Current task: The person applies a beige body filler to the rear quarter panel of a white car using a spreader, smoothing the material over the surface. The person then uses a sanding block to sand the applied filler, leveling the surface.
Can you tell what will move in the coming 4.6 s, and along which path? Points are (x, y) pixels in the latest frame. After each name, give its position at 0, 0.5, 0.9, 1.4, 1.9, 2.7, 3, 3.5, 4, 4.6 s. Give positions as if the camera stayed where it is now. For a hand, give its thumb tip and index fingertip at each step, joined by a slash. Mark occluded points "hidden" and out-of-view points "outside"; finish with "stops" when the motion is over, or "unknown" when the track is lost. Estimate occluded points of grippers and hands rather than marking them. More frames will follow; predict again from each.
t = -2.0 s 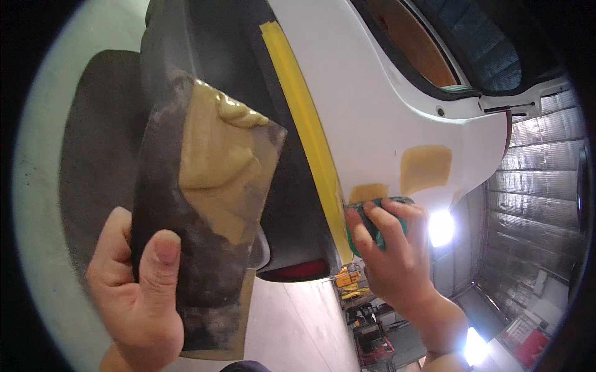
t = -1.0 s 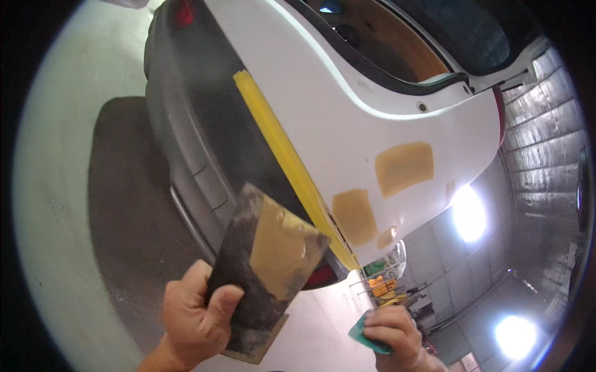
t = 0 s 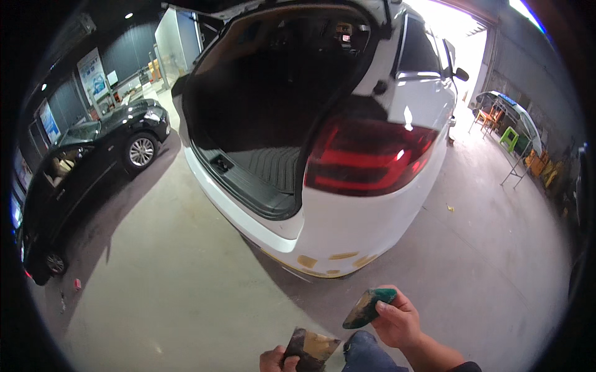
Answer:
metal mixing plate with beige filler: (310, 352) outside outside outside outside (517, 245) (521, 202) (514, 147) (511, 126) (502, 106)
green plastic spreader: (369, 307) hidden hidden (515, 356) outside (541, 261) (530, 239) (530, 174) (525, 146) (514, 124)
left hand: (293, 353)/(286, 355) outside outside outside outside (515, 226)/(511, 229) (518, 188)/(516, 192) (511, 138)/(509, 140) (508, 118)/(508, 121) (499, 102)/(499, 104)

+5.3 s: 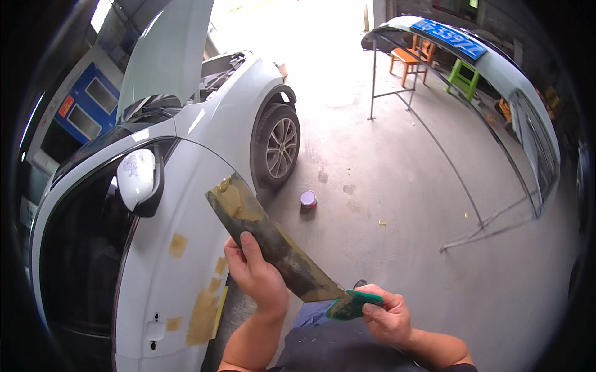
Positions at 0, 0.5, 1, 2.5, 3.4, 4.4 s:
metal mixing plate with beige filler: (269, 245) (311, 94) (315, 41) (348, 0) (385, 1) outside
green plastic spreader: (353, 304) (365, 102) (346, 53) outside (389, 1) (404, 1)
left hand: (239, 235)/(249, 234) (296, 86)/(301, 90) (307, 37)/(309, 40) outside outside/(387, 1) outside/(403, 0)
right hand: (363, 308)/(354, 294) (376, 98)/(368, 93) (352, 52)/(347, 51) outside/(363, 1) (399, 6)/(400, 8) (417, 6)/(417, 4)

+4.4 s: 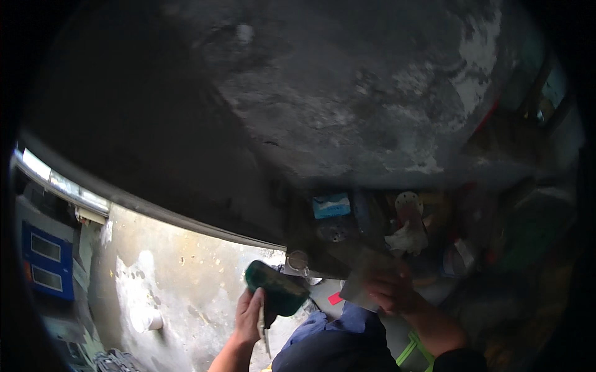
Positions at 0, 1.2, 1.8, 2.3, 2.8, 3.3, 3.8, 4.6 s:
metal mixing plate with beige filler: (264, 325) (219, 354) (213, 363) (202, 359) (210, 369) (188, 347) (184, 367) (190, 366)
green plastic spreader: (277, 287) (212, 316) (200, 322) (185, 319) (197, 332) (175, 314) (188, 338) (198, 349)
red and gray sanding pad: (366, 280) (213, 306) (198, 317) (197, 317) (187, 315) (235, 346) (200, 340) (203, 363)
left hand: (256, 288)/(266, 287) (204, 316)/(211, 310) (197, 325)/(198, 314) (182, 320)/(186, 312) (192, 333)/(195, 327) (167, 315)/(171, 303) (175, 332)/(187, 319) (185, 339)/(200, 333)
right hand: (369, 295)/(370, 294) (204, 288)/(204, 278) (181, 293)/(187, 280) (186, 298)/(192, 292) (169, 289)/(179, 292) (223, 329)/(224, 316) (198, 355)/(200, 320) (208, 367)/(196, 361)

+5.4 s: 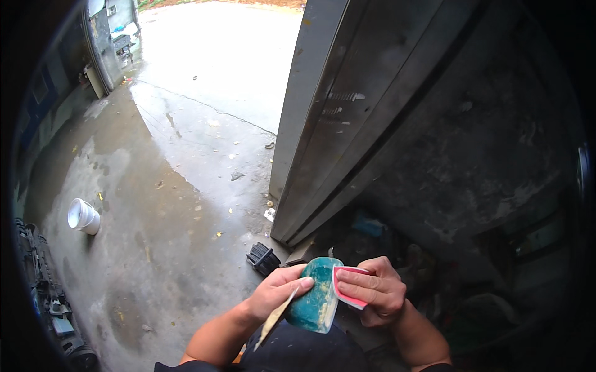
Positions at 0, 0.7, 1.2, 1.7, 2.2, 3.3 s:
metal mixing plate with beige filler: (275, 318) (267, 311) (271, 319) (270, 300) (251, 310) (322, 349)
green plastic spreader: (315, 295) (311, 293) (310, 295) (309, 280) (296, 275) (344, 303)
red and gray sanding pad: (351, 286) (335, 321) (345, 283) (333, 298) (378, 286) (378, 287)
left hand: (310, 276)/(327, 272) (309, 280)/(326, 279) (304, 279)/(321, 275) (302, 264)/(317, 265) (285, 260)/(304, 253) (334, 299)/(340, 282)
right hand: (344, 301)/(336, 289) (336, 313)/(330, 306) (334, 302)/(330, 286) (328, 311)/(320, 292) (401, 272)/(382, 261) (391, 270)/(379, 271)

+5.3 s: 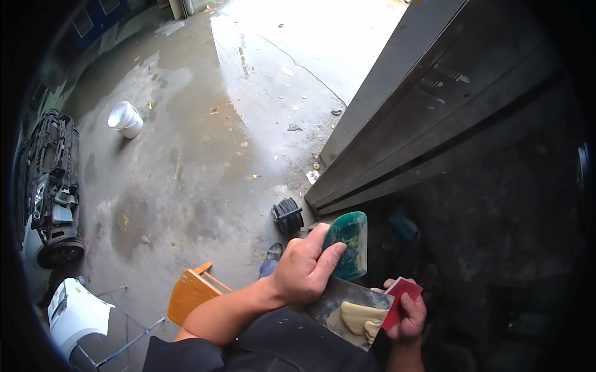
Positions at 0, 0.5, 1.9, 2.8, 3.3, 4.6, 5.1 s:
metal mixing plate with beige filler: (343, 309) (278, 330) (294, 337) (285, 330) (215, 314) (63, 142) (54, 138)
green plastic spreader: (346, 246) (334, 277) (337, 292) (340, 279) (260, 259) (61, 137) (49, 142)
red and gray sanding pad: (400, 303) (396, 291) (378, 278) (400, 313) hidden hidden hidden
left hand: (341, 249)/(341, 237) (323, 266)/(343, 251) (326, 280)/(347, 267) (327, 261)/(345, 245) (235, 240)/(265, 226) (55, 143)/(59, 143) (47, 145)/(49, 145)
right hand: (405, 294)/(401, 283) (389, 285)/(385, 280) (369, 282)/(367, 279) (413, 303)/(403, 300) (359, 302)/(351, 311) (125, 128)/(127, 135) (121, 116)/(125, 116)

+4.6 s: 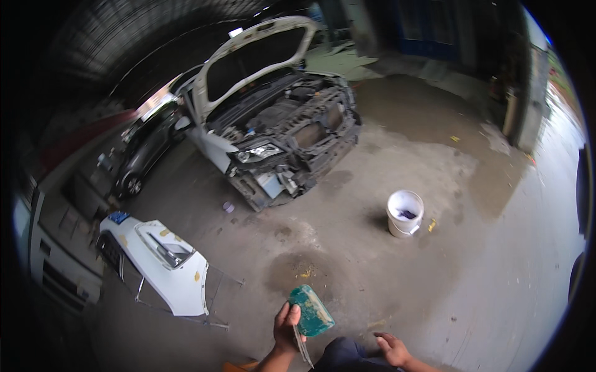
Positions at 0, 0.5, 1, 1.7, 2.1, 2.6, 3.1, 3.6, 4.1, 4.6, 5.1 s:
metal mixing plate with beige filler: (301, 342) (319, 187) (349, 105) (353, 70) (352, 65) (342, 59) (320, 60) (299, 63) (291, 59) (274, 65) (265, 62)
green plastic spreader: (311, 311) (310, 173) (345, 100) (357, 67) (352, 64) (339, 58) (321, 63) (295, 64) (278, 63) hidden hidden
left hand: (293, 305)/(300, 309) (303, 175)/(307, 176) (338, 99)/(343, 100) (354, 67)/(356, 68) (349, 64)/(351, 64) (337, 59)/(340, 59) (324, 63)/(324, 64) (297, 63)/(298, 64) (279, 63)/(280, 63) (267, 67)/(269, 67) (264, 65)/(265, 65)
right hand: (382, 345)/(378, 341) (405, 269)/(407, 274) (358, 123)/(363, 115) (409, 127)/(412, 133) (404, 101)/(403, 104) (348, 61)/(346, 58) (325, 58)/(324, 56) (302, 61)/(301, 61) (298, 64)/(299, 65) (278, 65)/(277, 65) (269, 66)/(268, 67)

